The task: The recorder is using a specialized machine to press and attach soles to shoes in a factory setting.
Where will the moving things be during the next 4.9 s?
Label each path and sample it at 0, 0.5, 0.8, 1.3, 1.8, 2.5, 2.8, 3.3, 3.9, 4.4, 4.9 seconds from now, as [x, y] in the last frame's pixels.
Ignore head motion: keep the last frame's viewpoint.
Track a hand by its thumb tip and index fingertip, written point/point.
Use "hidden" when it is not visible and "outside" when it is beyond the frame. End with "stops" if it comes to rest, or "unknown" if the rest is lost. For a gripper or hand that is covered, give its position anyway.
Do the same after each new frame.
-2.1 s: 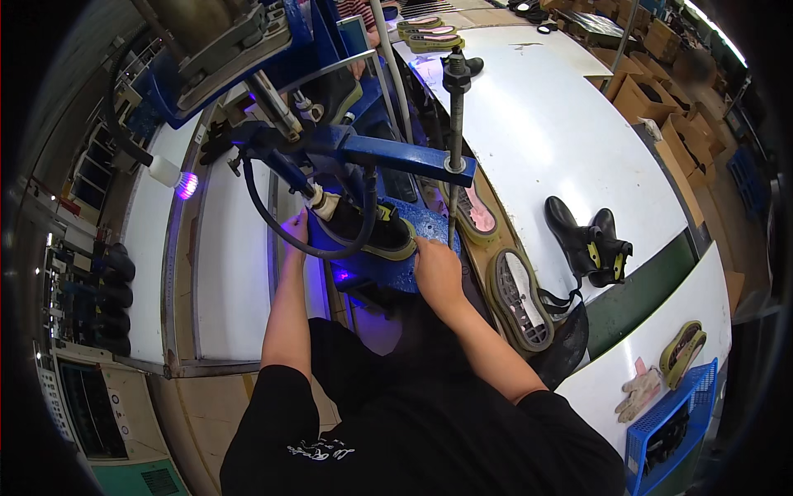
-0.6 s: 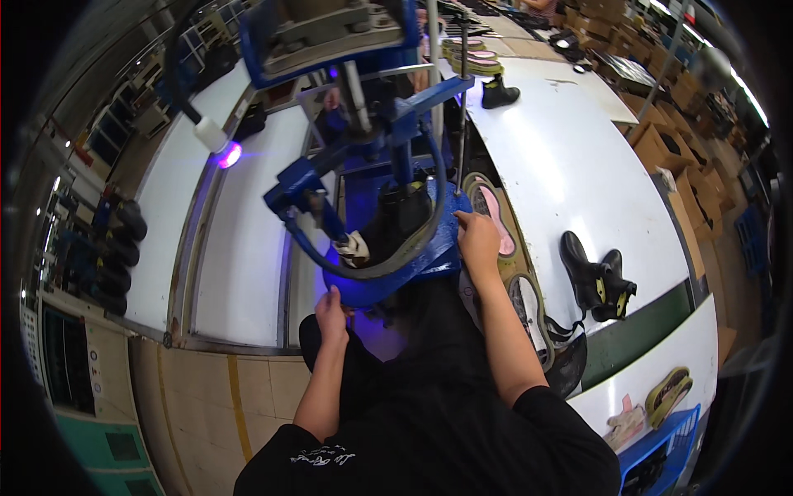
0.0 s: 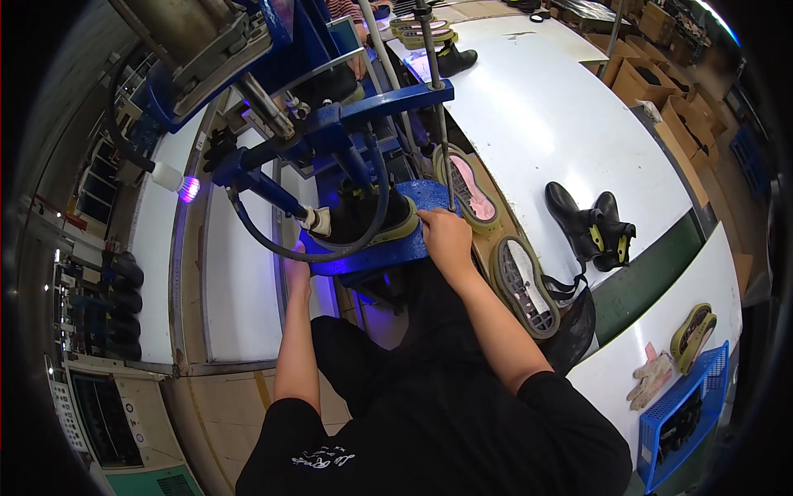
black ankle boot with yellow-green last: [369, 216] [367, 215] [365, 214] [363, 218] [369, 231] [368, 225] [373, 220] [369, 221] [371, 217] [367, 224] [379, 236]
olive sole with pink insert: [375, 239] [374, 239] [373, 237] [379, 238] [380, 254] [369, 246] [374, 240] [373, 239] [381, 235] [375, 247] [381, 261]
thin silver marking pen: hidden hidden hidden hidden hidden [432, 228] [442, 224] [432, 226] [433, 203] [396, 190] [399, 221]
left hand: [299, 240]/[306, 250] [300, 240]/[307, 251] [300, 247]/[308, 259] [324, 288]/[335, 292] [411, 297]/[425, 299] [468, 245]/[487, 251] [477, 255]/[487, 252] [303, 228]/[317, 231] [324, 272]/[335, 278] [406, 293]/[414, 289] [430, 279]/[439, 277]
right hand: [426, 220]/[420, 213] [422, 220]/[417, 212] [420, 215]/[415, 207] [411, 202]/[408, 198] [397, 211]/[391, 207] [444, 237]/[431, 233] [454, 233]/[440, 225] [445, 236]/[432, 228] [443, 214]/[431, 203] [411, 196]/[398, 190] [407, 228]/[393, 222]

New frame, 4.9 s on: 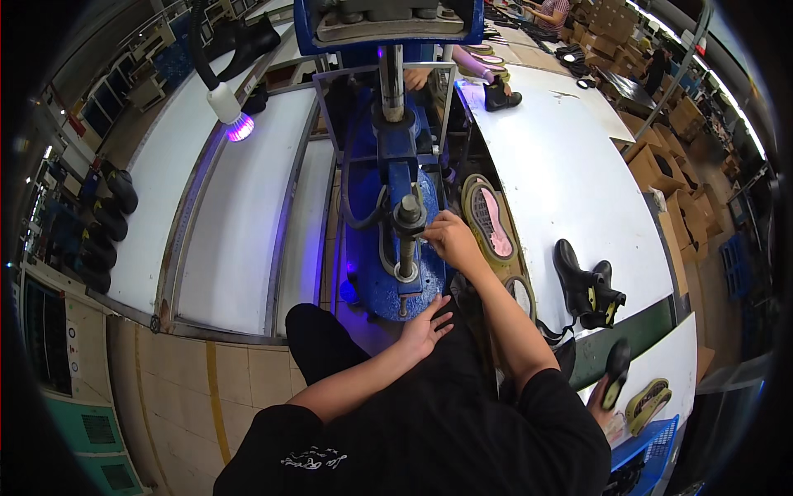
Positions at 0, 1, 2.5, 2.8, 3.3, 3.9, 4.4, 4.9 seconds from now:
black ankle boot with yellow-green last: [409, 242] [404, 224] [336, 213] [277, 238] [271, 197] [290, 188] [290, 166] [287, 182]
olive sole with pink insert: [406, 267] [401, 229] stops
thin silver marking pen: [428, 233] [448, 275] hidden [454, 307] [409, 308] [349, 306] [402, 329] [344, 275]
left hand: [437, 296]/[444, 296] [431, 293]/[442, 296] [323, 210]/[317, 203] [271, 232]/[286, 201] [274, 194]/[281, 176] [281, 196]/[286, 187] [284, 171]/[290, 167] [277, 189]/[286, 179]
right hand: [433, 242]/[422, 232] [453, 274]/[454, 259] [408, 237]/[386, 228] [444, 295]/[415, 302] [446, 320]/[472, 271] [314, 286]/[320, 239] [372, 306]/[379, 263] [313, 280]/[318, 239]

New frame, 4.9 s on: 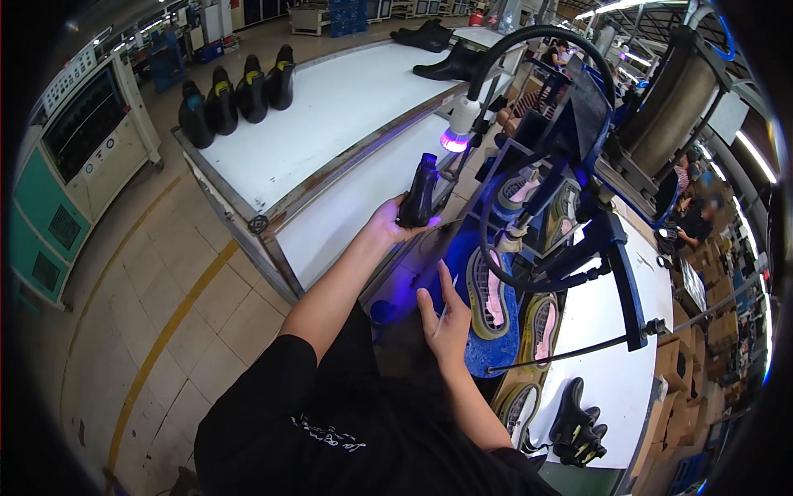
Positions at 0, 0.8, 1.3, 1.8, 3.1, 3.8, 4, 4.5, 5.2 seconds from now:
black ankle boot with yellow-green last: [419, 195] [414, 223] [320, 84] hidden hidden hidden hidden hidden hidden
black ankle boot with yellow-green last: [570, 414] [570, 414] [570, 414] [570, 414] [570, 414] [570, 373] [561, 373] [553, 376] [583, 288]
black ankle boot with yellow-green last: [595, 445] [595, 445] [595, 445] [595, 445] [595, 445] [620, 426] [584, 389] [570, 388] [597, 295]
left hand: [407, 193]/[422, 192] [395, 209]/[401, 206] [312, 197]/[285, 177] [283, 187]/[271, 174] [551, 424]/[577, 402] [559, 380]/[578, 374] [550, 376]/[571, 372] [510, 422]/[528, 411] [480, 345]/[466, 298]
right hand: [419, 292]/[444, 263] [410, 262]/[438, 236] [314, 84]/[332, 86] [301, 100]/[304, 99] [556, 459]/[564, 462] [603, 438]/[606, 440] [577, 402]/[583, 404] [532, 422]/[553, 415] [575, 299]/[587, 301]

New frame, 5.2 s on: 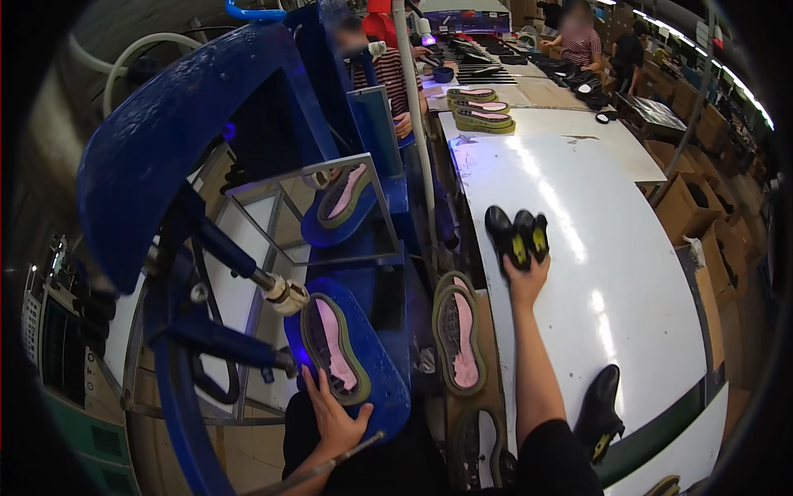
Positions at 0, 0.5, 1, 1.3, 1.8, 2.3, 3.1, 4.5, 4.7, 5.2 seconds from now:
olive sole with pink insert: [333, 347] [336, 353] [334, 346] [341, 344] [352, 348] [345, 344] [336, 355] [329, 348] [329, 348] [344, 350]
black ankle boot with yellow-green last: [506, 241] [482, 159] stops
black ankle boot with yellow-green last: [600, 414] [600, 414] [600, 414] [600, 414] [611, 411] [379, 349] [340, 342] [338, 344] [340, 339] [351, 339]
black ankle boot with yellow-green last: [532, 236] [504, 153] [507, 162] stops
left hand: [373, 405]/[319, 370] [375, 405]/[337, 383] [363, 392]/[330, 374] [364, 386]/[332, 365] [379, 395]/[346, 367] [376, 391]/[328, 362] [369, 396]/[329, 361] [324, 359]/[319, 340] [309, 289]/[322, 281] [345, 276]/[351, 268]
right hand: [507, 259]/[526, 249] [483, 176]/[499, 167] [487, 298]/[494, 286] [568, 425]/[591, 415] [604, 417]/[612, 412] [394, 373]/[414, 363] [335, 365]/[352, 346] [326, 377]/[366, 335] [325, 391]/[370, 350] [340, 391]/[366, 359]

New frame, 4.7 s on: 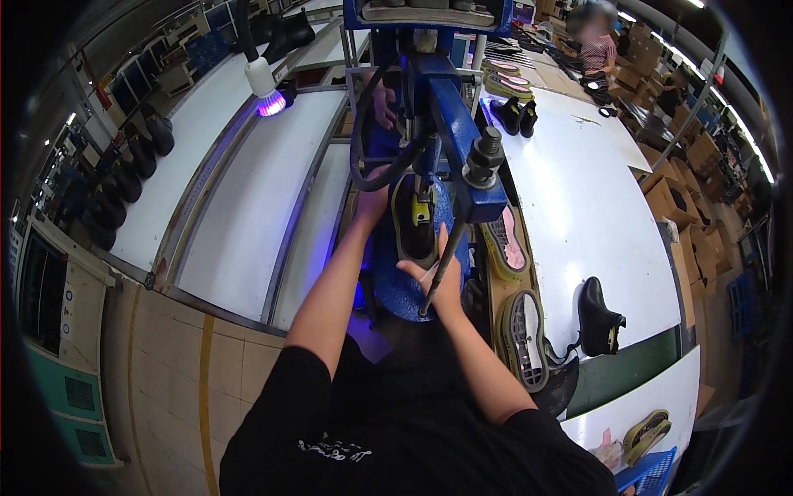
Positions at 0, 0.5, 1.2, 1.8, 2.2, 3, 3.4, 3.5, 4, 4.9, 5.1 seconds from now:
blue rotating press platform: [411, 248] [411, 248] [411, 248] [411, 248] [411, 248] [428, 242] [418, 245] [418, 244] [413, 244] [406, 245] [405, 244]
olive sole with pink insert: [403, 228] [407, 237] [403, 234] [400, 225] [406, 233] [415, 248] [406, 243] [407, 242] [397, 242] stops
black ankle boot with yellow-green last: [416, 218] [418, 225] [417, 222] [412, 218] [409, 222] [415, 221] [404, 216] [407, 216] [401, 219] stops
thin silver marking pen: hidden [428, 281] [420, 261] hidden hidden hidden [499, 311] [476, 291] [464, 243] [458, 234] [457, 233]
left hand: [392, 173]/[398, 172] [414, 173]/[415, 170] [404, 169]/[405, 172] [395, 173]/[395, 177] [389, 178]/[396, 187] [368, 171]/[385, 177] [347, 195]/[350, 200] [348, 196]/[350, 199] [343, 197]/[340, 199] [340, 199]/[340, 207] [337, 208]/[338, 216]
right hand: [404, 263]/[449, 225] [411, 270]/[443, 235] [414, 241]/[436, 226] [412, 243]/[430, 219] [409, 245]/[434, 223] [484, 244]/[480, 228] [519, 279]/[518, 265] [500, 277]/[498, 260] [466, 246]/[466, 241] [464, 244]/[459, 234] [465, 242]/[460, 232]

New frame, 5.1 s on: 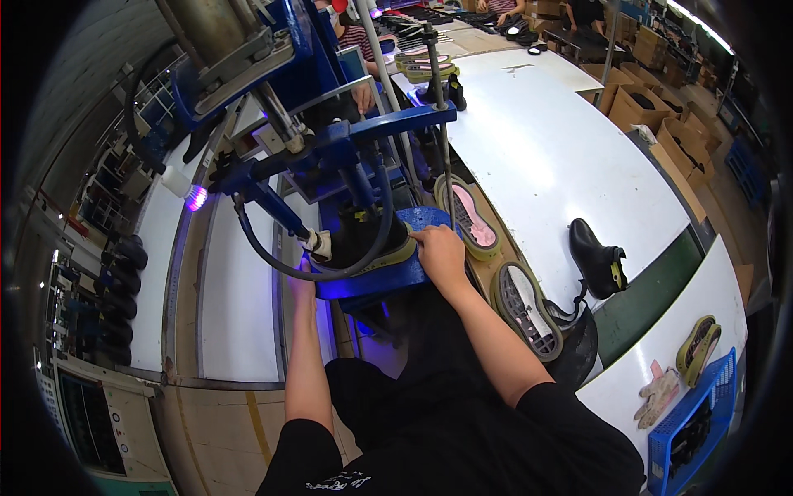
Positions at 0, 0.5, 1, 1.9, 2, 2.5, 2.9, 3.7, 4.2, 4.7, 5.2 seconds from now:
olive sole with pink insert: [374, 260] [379, 269] [383, 272] [382, 271] [382, 271] [380, 269] [384, 262] [388, 256] [392, 257] [393, 262] [397, 256]
black ankle boot with yellow-green last: [364, 237] [367, 242] [370, 245] [377, 249] [377, 248] [373, 246] [379, 240] [375, 241] [382, 239] [384, 240] [387, 233]
thin silver marking pen: [413, 236] [402, 240] [392, 244] [437, 256] [439, 257] [436, 256] [440, 251] [408, 199] [394, 222] [397, 254] [387, 280]
left hand: [304, 256]/[309, 262] [336, 315]/[345, 320] [392, 327]/[396, 329] [467, 275]/[481, 281] [450, 291]/[473, 295] [300, 237]/[312, 248] [303, 244]/[312, 260] [370, 331]/[388, 332] [413, 324]/[431, 326] stops
right hand: [424, 241]/[416, 234] [410, 226]/[405, 221] [403, 248]/[393, 243] [455, 263]/[440, 256] [456, 262]/[442, 255] [458, 263]/[441, 255] [454, 262]/[442, 253] [421, 204]/[408, 199] [407, 225]/[393, 222] [412, 260]/[396, 254] [401, 296]/[389, 280]

